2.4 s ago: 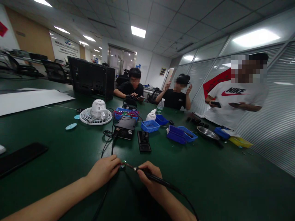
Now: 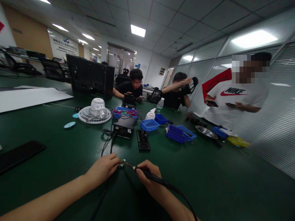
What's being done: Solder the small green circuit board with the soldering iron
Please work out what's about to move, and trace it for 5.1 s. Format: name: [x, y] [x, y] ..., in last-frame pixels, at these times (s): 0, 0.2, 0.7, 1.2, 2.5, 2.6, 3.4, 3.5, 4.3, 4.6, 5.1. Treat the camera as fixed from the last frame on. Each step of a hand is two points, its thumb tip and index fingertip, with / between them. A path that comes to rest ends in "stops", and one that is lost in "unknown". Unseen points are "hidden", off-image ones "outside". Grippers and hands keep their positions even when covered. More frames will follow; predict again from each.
black soldering iron: [148, 175] [148, 175] [149, 175] [150, 174] [148, 178] [148, 178] [148, 178] [148, 179] [147, 181] stops

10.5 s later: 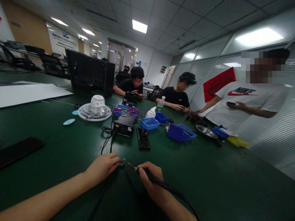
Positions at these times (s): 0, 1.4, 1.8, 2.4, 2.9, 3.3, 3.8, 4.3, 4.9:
black soldering iron: [150, 176] [152, 174] [150, 173] [149, 173] [149, 173] [148, 172] [148, 174] [147, 173] [148, 170]
right hand: [141, 169]/[137, 172] [141, 166]/[138, 170] [139, 166]/[136, 170] [138, 168]/[137, 170] [137, 168]/[137, 170] [138, 167]/[138, 170] [137, 169]/[136, 171] [137, 174]/[135, 169] [138, 168]/[135, 166]

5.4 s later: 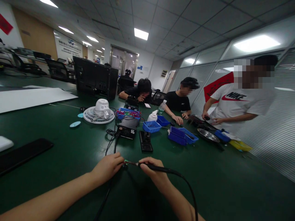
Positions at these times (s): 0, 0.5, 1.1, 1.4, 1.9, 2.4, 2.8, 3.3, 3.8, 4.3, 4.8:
black soldering iron: [151, 167] [152, 174] stops
right hand: [142, 165]/[139, 164] [143, 169]/[140, 170] [143, 170]/[139, 170] stops

